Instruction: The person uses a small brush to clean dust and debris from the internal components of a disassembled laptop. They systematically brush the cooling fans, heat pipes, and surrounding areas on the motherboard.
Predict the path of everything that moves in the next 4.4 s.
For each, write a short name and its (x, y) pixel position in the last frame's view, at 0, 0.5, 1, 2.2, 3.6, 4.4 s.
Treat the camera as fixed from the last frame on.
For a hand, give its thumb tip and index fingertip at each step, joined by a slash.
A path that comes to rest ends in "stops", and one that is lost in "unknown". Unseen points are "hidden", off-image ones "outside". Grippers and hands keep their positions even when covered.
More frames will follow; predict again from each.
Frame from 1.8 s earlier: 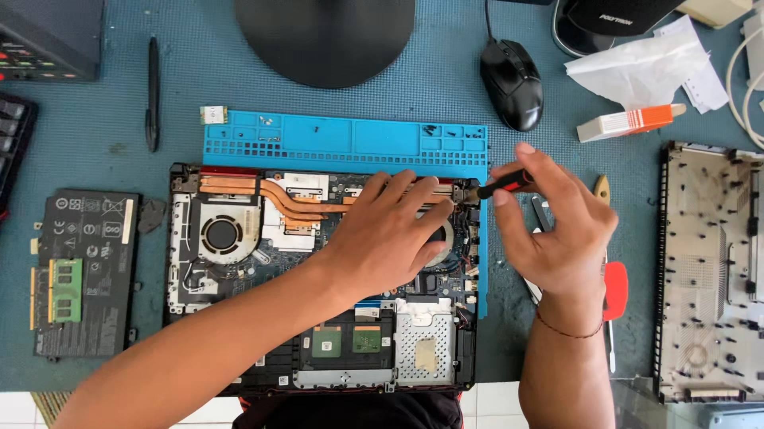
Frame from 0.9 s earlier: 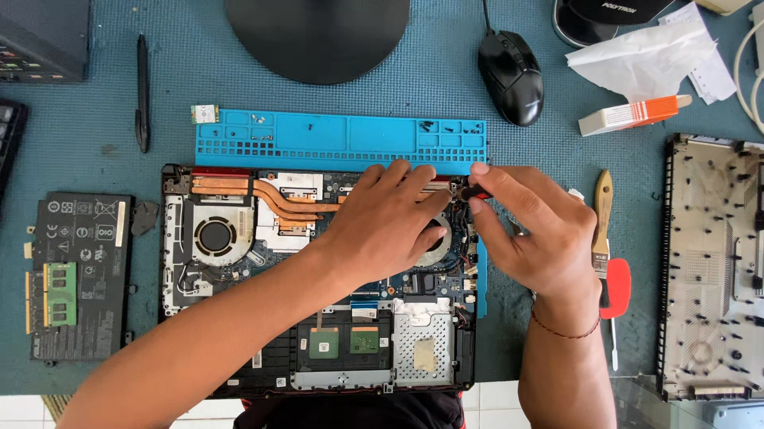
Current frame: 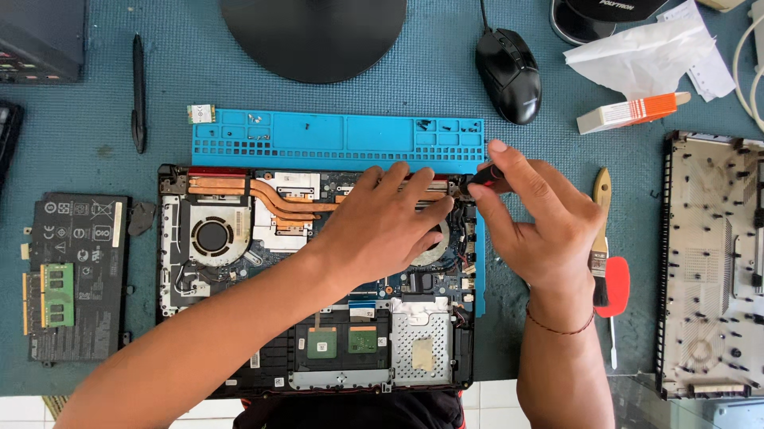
black and red screwdriver: (483, 178) (500, 171) (492, 178) (488, 179) (479, 185) (478, 184)
left hand: (437, 234)/(444, 197) (435, 232)/(447, 197) (441, 238)/(446, 201) (438, 197)/(456, 184) (437, 200)/(450, 187) (438, 200)/(450, 189)
right hand: (477, 178)/(497, 150) (478, 171)/(520, 147) (496, 178)/(507, 137) (492, 179)/(504, 140) (471, 182)/(481, 160) (466, 180)/(481, 157)

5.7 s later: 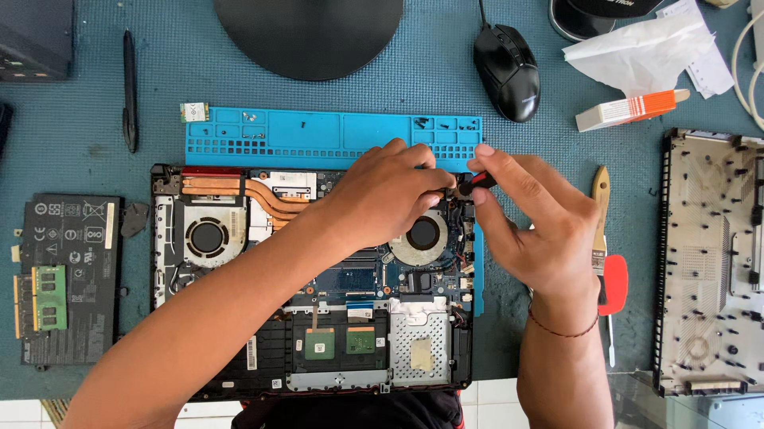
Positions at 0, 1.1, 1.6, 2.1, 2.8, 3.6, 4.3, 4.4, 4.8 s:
black and red screwdriver: (477, 182) (434, 193) (336, 158) (154, 168) (79, 142) (64, 167) (66, 154) (113, 115) (260, 93)
left hand: (434, 198)/(447, 187) (391, 212)/(387, 205) (167, 201)/(177, 154) (146, 210)/(151, 156) (132, 196)/(147, 166) (124, 196)/(147, 173) (127, 207)/(134, 168) (132, 208)/(138, 169) (144, 208)/(139, 174)
right hand: (483, 181)/(483, 151) (435, 203)/(468, 160) (342, 169)/(357, 104) (180, 176)/(133, 137) (108, 146)/(41, 107) (90, 169)/(32, 155) (93, 158)/(40, 134) (129, 125)/(94, 70) (271, 90)/(265, 29)

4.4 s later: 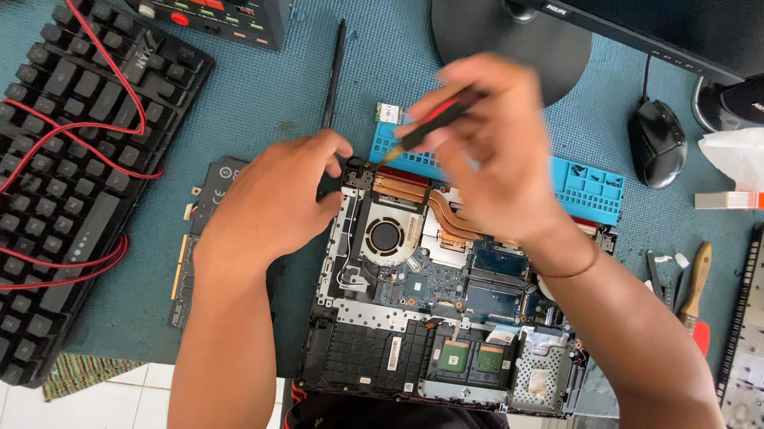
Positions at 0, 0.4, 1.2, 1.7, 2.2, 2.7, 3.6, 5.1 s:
black and red screwdriver: (432, 123) (506, 122) (389, 148) (383, 153) (380, 157) (377, 161) (382, 164) hidden
left hand: (332, 194)/(344, 157) (340, 196)/(339, 161) (348, 195)/(345, 158) (349, 190)/(343, 161) (353, 185)/(335, 174) (355, 189)/(357, 161) (353, 192)/(353, 165) (344, 190)/(344, 169)
right hand: (432, 133)/(454, 83) (522, 123)/(547, 71) (395, 155)/(384, 112) (393, 162)/(378, 123) (376, 170)/(339, 144) (379, 174)/(369, 118) (383, 170)/(383, 147) (365, 174)/(405, 163)

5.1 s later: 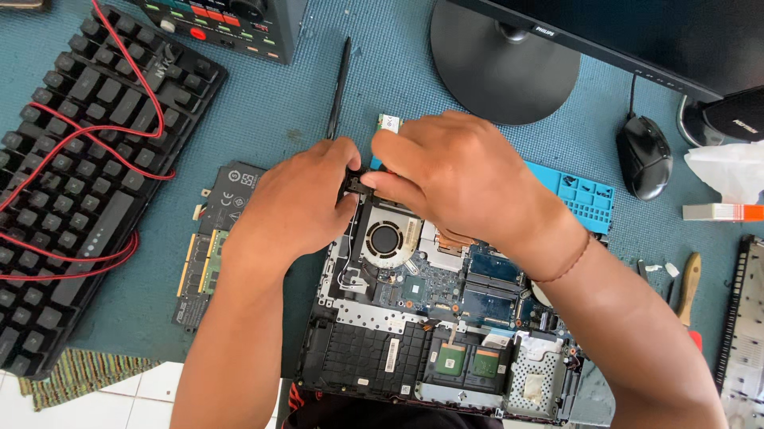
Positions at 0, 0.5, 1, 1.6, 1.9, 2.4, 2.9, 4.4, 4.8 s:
left hand: (347, 194)/(347, 174) (351, 191)/(348, 171) (354, 189)/(358, 159) (355, 188)/(358, 161) (355, 187)/(365, 163) (354, 190)/(356, 160) (356, 192)/(354, 158) (358, 188)/(357, 161) (357, 189)/(353, 171)
right hand: (367, 176)/(405, 167) (383, 178)/(405, 164) (384, 176)/(364, 114) (370, 174)/(356, 135) (352, 186)/(397, 176) (373, 177)/(379, 163) (379, 174)/(376, 145) (365, 179)/(402, 173) (381, 182)/(373, 167)

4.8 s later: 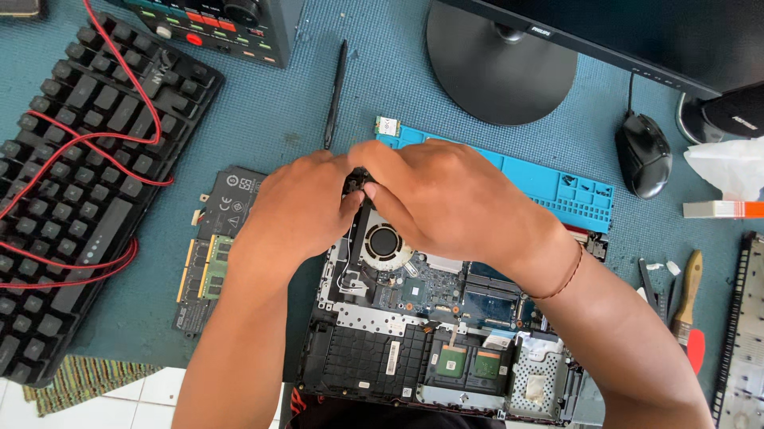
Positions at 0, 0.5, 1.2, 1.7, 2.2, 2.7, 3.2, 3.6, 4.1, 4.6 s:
right hand: (378, 185)/(369, 170) (367, 190)/(377, 165) (380, 181)/(367, 153) (363, 175)/(389, 143) (352, 176)/(396, 173) (372, 184)/(397, 179) (375, 180)/(385, 176) (354, 182)/(404, 167) (361, 184)/(389, 134) (368, 182)/(391, 155)

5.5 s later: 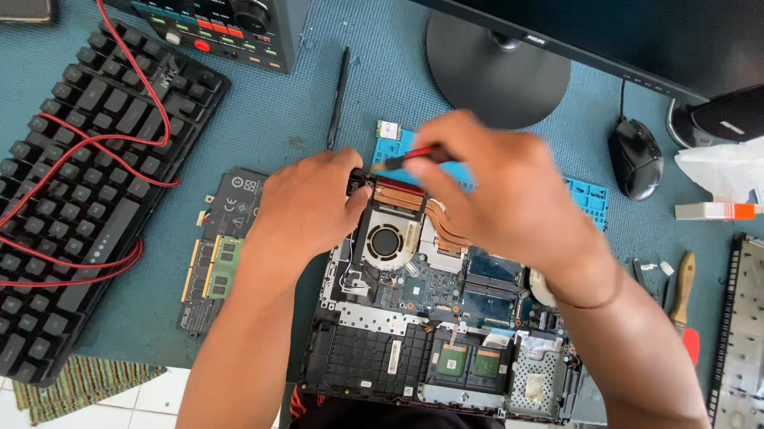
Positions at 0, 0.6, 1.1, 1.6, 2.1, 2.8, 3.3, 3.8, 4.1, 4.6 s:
black and red screwdriver: (412, 157) (546, 169) (558, 216) (561, 243) (558, 247) (532, 220) (428, 175) (381, 167) (360, 180) (359, 174)
left hand: (363, 189)/(352, 172) (432, 233)/(435, 215) (458, 220)/(455, 193) (477, 238)/(489, 225) (470, 239)/(477, 233) (436, 213)/(442, 203) (352, 204)/(356, 162) (349, 209)/(353, 190) (347, 208)/(347, 189) (345, 206)/(338, 190)
right hand: (414, 167)/(418, 151) (563, 172)/(570, 163) (583, 220)/(585, 208) (603, 259)/(606, 242) (591, 262)/(595, 248) (565, 231)/(555, 212) (423, 185)/(433, 149) (383, 173)/(366, 138) (373, 182)/(341, 137) (352, 180)/(343, 132)

